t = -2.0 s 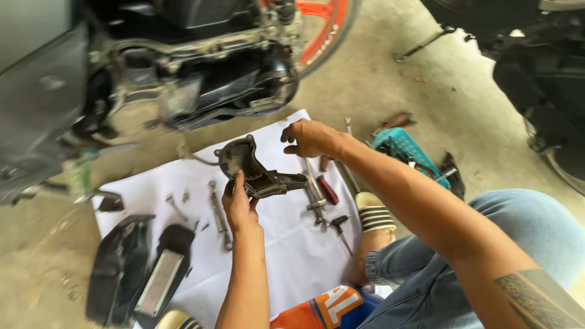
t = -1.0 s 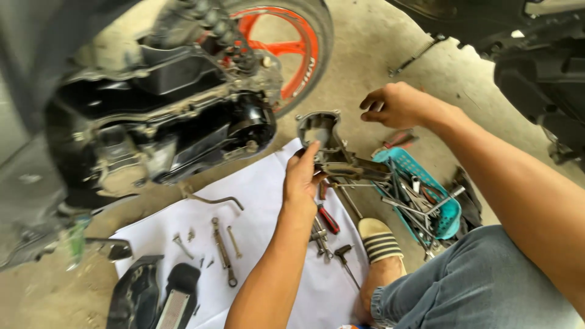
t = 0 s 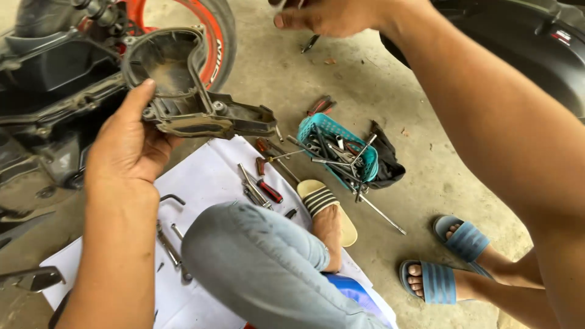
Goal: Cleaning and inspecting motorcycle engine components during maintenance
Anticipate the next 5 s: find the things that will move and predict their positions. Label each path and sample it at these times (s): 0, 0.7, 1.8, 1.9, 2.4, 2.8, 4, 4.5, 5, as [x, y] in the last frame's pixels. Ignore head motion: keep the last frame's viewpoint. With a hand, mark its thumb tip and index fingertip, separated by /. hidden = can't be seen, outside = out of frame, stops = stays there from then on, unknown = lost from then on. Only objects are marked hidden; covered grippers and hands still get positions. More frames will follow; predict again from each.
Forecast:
grey plastic engine duct cover: [187, 93] [313, 107] [320, 100] [310, 98] [308, 92] [279, 62] [82, 196] [64, 186] [86, 211]
black rag: [386, 160] [386, 160] [421, 168] [422, 178] [374, 180] [343, 104] outside outside [67, 171]
left hand: [144, 87]/[157, 87] [307, 93]/[292, 100] [315, 97]/[304, 102] [302, 89]/[290, 97] [300, 85]/[288, 93] [271, 61]/[260, 63] [26, 171]/[4, 139] [6, 184]/[3, 148] [57, 198]/[40, 171]
right hand: [277, 18]/[284, 8] [374, 109]/[375, 107] [437, 158]/[433, 161] [435, 173]/[434, 170] [375, 185]/[374, 184] [364, 101]/[361, 101] [44, 124]/[60, 144] [73, 113]/[65, 104] [129, 163]/[109, 159]

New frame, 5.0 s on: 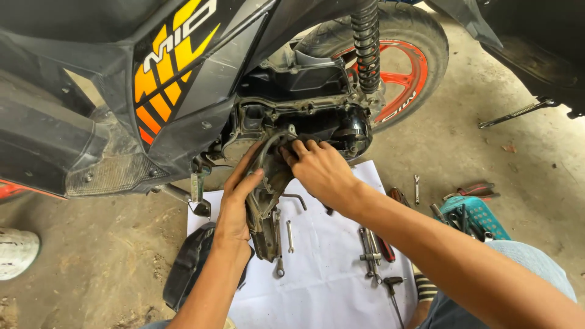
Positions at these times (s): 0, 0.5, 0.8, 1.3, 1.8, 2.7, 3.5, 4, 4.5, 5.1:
grey plastic engine duct cover: [266, 187] [271, 186] [265, 187] [264, 168] [258, 167] [266, 185] [257, 180] [268, 205] [260, 186] [254, 188]
black rag: [286, 160] [291, 187] [301, 206] [281, 197] [280, 197] [300, 163] [306, 151] [311, 194] [305, 170] [277, 172]
left hand: [260, 170]/[256, 145] [278, 171]/[268, 140] [271, 177]/[265, 146] [268, 173]/[260, 136] [268, 174]/[259, 137] [260, 162]/[264, 141] [233, 153]/[261, 151] [278, 172]/[276, 150] [240, 154]/[249, 160] [243, 151]/[255, 135]
right hand: [302, 165]/[289, 155] [277, 174]/[277, 175] [296, 188]/[283, 189] [285, 183]/[269, 183] [292, 176]/[272, 174] [305, 162]/[298, 159] [301, 138]/[301, 117] [293, 163]/[287, 145] [310, 120]/[320, 109] [281, 189]/[268, 182]

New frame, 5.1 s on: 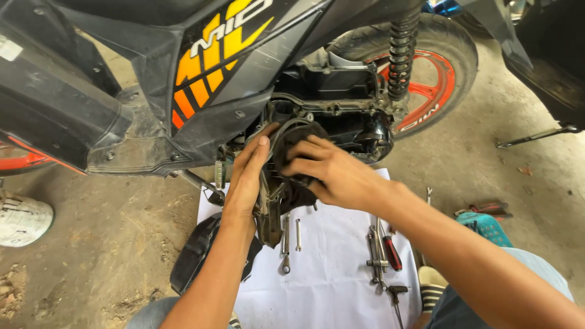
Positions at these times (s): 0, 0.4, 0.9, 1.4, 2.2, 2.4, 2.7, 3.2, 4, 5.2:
grey plastic engine duct cover: [272, 178] [274, 149] [285, 160] [281, 165] [281, 164] [292, 171] [291, 170] [287, 173] [288, 178] [291, 195]
black rag: [297, 164] [281, 176] [307, 216] [310, 223] [309, 216] [305, 199] [307, 207] [310, 222] [306, 220] [300, 195]
left hand: [266, 140]/[278, 126] [252, 130]/[255, 110] [286, 134]/[270, 117] [285, 135]/[269, 118] [282, 133]/[262, 123] [290, 136]/[276, 126] [290, 137]/[276, 127] [286, 136]/[271, 134] [294, 139]/[286, 139] [297, 151]/[284, 155]
right hand: [299, 182]/[288, 173] [278, 202]/[257, 193] [297, 197]/[283, 192] [309, 191]/[290, 187] [294, 198]/[287, 195] [296, 185]/[288, 183] [301, 180]/[284, 175] [296, 197]/[285, 196] [287, 214]/[284, 214] [298, 201]/[291, 204]

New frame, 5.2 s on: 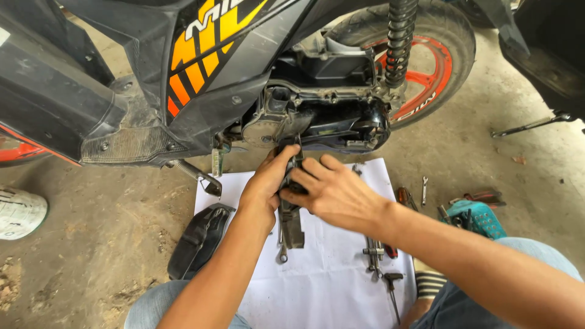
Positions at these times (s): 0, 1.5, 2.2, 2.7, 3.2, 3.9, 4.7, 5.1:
grey plastic engine duct cover: [291, 187] [294, 162] [295, 152] [283, 126] [307, 134] [295, 136] [281, 134] [236, 121]
black rag: [300, 187] [312, 173] [319, 216] [295, 167] [325, 214] [289, 192] [277, 219] [328, 200]
left hand: [297, 144]/[283, 149] [299, 146]/[289, 118] [305, 151]/[290, 114] [288, 136]/[265, 95] [308, 148]/[294, 104] [297, 160]/[284, 109] [287, 159]/[264, 115] [223, 134]/[192, 88]
right hand: [298, 193]/[291, 196] [292, 169]/[294, 152] [305, 195]/[290, 193] [285, 174]/[278, 167] [312, 188]/[309, 190] [290, 194]/[297, 196] [287, 182]/[272, 183] [322, 192]/[306, 189]

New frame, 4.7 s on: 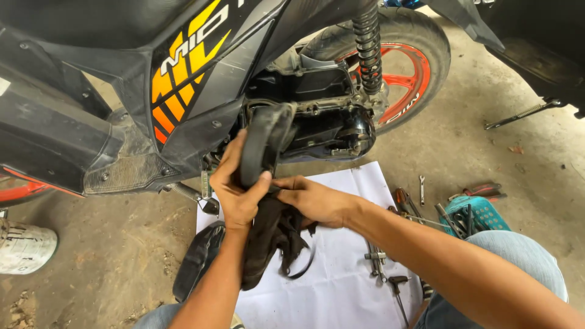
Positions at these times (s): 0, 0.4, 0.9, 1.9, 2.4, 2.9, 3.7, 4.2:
grey plastic engine duct cover: [265, 151] [220, 144] [263, 152] [273, 159] [274, 159] [281, 159] [281, 166] [275, 163]
black rag: [272, 233] [319, 210] [274, 209] [305, 158] [318, 170] [307, 163] [305, 187] [298, 170]
left hand: [273, 174]/[246, 134] [208, 158]/[174, 118] [268, 173]/[244, 129] [273, 158]/[258, 125] [277, 165]/[259, 129] [290, 163]/[273, 124] [291, 173]/[277, 135] [282, 168]/[265, 132]
right hand: [278, 195]/[264, 198] [312, 202]/[297, 200] [292, 203]/[266, 185] [303, 140]/[294, 133] [308, 135]/[313, 118] [300, 153]/[293, 137] [308, 171]/[296, 157] [311, 175]/[284, 153]

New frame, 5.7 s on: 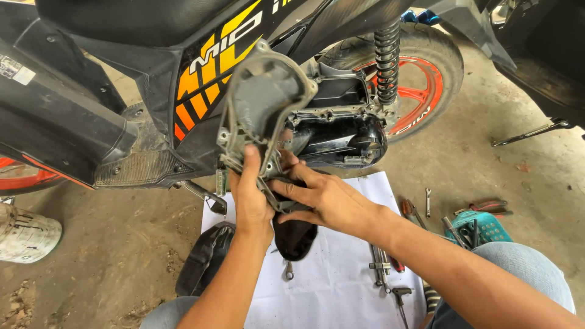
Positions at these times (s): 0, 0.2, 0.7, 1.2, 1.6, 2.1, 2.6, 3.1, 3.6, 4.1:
grey plastic engine duct cover: [261, 123] [283, 136] [298, 157] [293, 150] [291, 142] [294, 142] [286, 145] [291, 138] [290, 139] [310, 181]
black rag: [294, 230] [307, 231] [307, 229] [325, 187] [314, 217] [300, 233] [305, 202] [303, 209] [308, 235] [337, 250]
left hand: [245, 142]/[266, 137] [272, 139]/[277, 149] [280, 148]/[285, 166] [286, 137]/[266, 151] [291, 144]/[289, 165] [287, 152]/[288, 146] [281, 140]/[280, 156] [279, 131]/[263, 146] [262, 138]/[276, 152] [316, 170]/[298, 188]
right hand: [280, 220]/[264, 183] [301, 224]/[275, 211] [301, 210]/[277, 209] [302, 217]/[271, 210] [321, 197]/[294, 193] [307, 210]/[273, 206] [307, 191]/[283, 186] [320, 192]/[284, 180] [308, 201]/[267, 189] [309, 218]/[298, 221]

